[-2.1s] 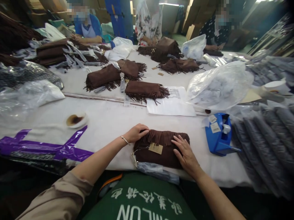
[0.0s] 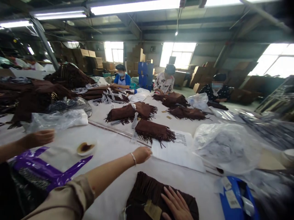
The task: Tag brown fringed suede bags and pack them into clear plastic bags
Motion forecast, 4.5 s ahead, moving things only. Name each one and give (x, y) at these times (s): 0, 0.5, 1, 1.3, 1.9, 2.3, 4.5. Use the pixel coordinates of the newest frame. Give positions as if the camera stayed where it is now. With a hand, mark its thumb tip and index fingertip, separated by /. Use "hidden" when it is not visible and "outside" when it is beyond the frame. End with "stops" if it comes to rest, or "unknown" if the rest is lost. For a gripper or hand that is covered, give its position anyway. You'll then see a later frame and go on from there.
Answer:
clear plastic packing bag: (177, 151) (177, 151) (176, 147) (182, 150) (174, 164) (178, 157) (163, 219)
left hand: (149, 155)/(149, 155) (168, 160)/(168, 161) (168, 148)/(165, 151) (178, 138)/(178, 139) (163, 168)/(162, 167) (151, 154)/(153, 152) (120, 207)/(126, 203)
right hand: (164, 212)/(162, 194) (167, 202)/(164, 193) (166, 203)/(163, 193) (163, 212)/(164, 194) (195, 189)/(188, 178) (218, 209)/(224, 193) unknown

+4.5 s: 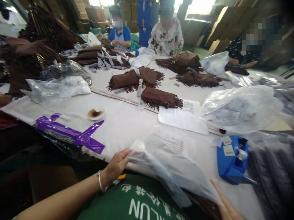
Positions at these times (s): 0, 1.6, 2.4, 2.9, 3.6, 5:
brown fringed suede bag: (179, 180) (161, 145) (160, 144) (162, 138) (158, 140) (163, 137)
clear plastic packing bag: (172, 162) (163, 148) (161, 147) (161, 144) (157, 148) (160, 144)
left hand: (136, 155)/(140, 152) (171, 167)/(173, 162) (132, 150)/(137, 143) (121, 154)/(131, 143) (147, 161)/(159, 158) (168, 179)/(172, 178)

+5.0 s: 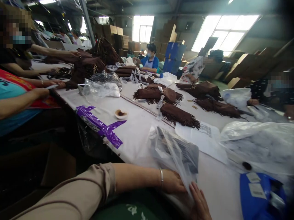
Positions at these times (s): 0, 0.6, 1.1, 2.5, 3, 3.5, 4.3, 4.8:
clear plastic packing bag: (174, 158) (171, 160) (174, 159) (176, 142) (176, 142) (176, 161) (178, 158) (175, 160)
small white desiccant packet: hidden hidden hidden hidden (272, 143) (229, 167) hidden hidden
left hand: (181, 195)/(186, 198) (151, 159)/(160, 159) (152, 163)/(158, 164) unknown
right hand: (196, 205)/(192, 191) (198, 205)/(188, 188) (194, 205)/(182, 188) (254, 138)/(253, 142) (281, 138)/(277, 138) (228, 170)/(227, 159) unknown

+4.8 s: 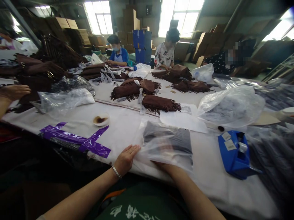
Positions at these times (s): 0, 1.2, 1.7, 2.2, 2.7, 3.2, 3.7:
clear plastic packing bag: (165, 147) (168, 147) (169, 147) (170, 145) (168, 146) (167, 147) (166, 153)
left hand: (131, 155)/(142, 147) (151, 157)/(158, 152) (149, 159)/(155, 153) (150, 157)/(156, 154) (140, 157)/(151, 153) (138, 157)/(146, 151) (153, 168)/(153, 160)

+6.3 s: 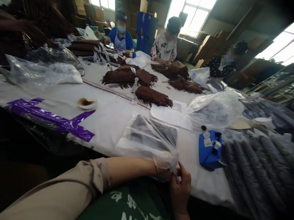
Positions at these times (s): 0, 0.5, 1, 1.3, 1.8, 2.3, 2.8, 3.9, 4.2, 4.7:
brown fringed suede bag: (154, 134) (154, 134) (154, 134) (154, 134) (154, 134) (154, 134) (154, 134) (150, 143) stops
clear plastic packing bag: (151, 142) (151, 148) (154, 145) (154, 146) (152, 128) (156, 144) (157, 142) (149, 145) stops
left hand: (176, 179)/(177, 172) (128, 146)/(137, 136) (117, 152)/(133, 147) (113, 151)/(127, 142) (135, 149)/(133, 147) (140, 146)/(138, 146) (133, 144)/(139, 144) (122, 132)/(121, 133) (148, 140)/(147, 134) (151, 144)/(150, 146)
right hand: (175, 172)/(181, 162) (176, 174)/(170, 163) (177, 178)/(163, 162) (177, 182)/(166, 162) unknown

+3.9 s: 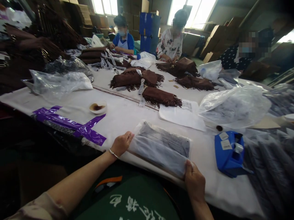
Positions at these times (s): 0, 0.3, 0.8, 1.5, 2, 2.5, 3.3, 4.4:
left hand: (132, 135)/(131, 136) (159, 144)/(158, 137) (163, 148)/(161, 150) (164, 144)/(158, 146) (164, 143)/(158, 146) (163, 144)/(158, 146) (163, 145)/(158, 146) (141, 137)/(137, 139)
right hand: (188, 163)/(184, 166) (187, 162)/(185, 163) (188, 161)/(184, 163) (262, 174)/(252, 169) (248, 175)/(243, 175) (253, 174)/(266, 174) (176, 145)/(176, 129) (142, 141)/(145, 142)

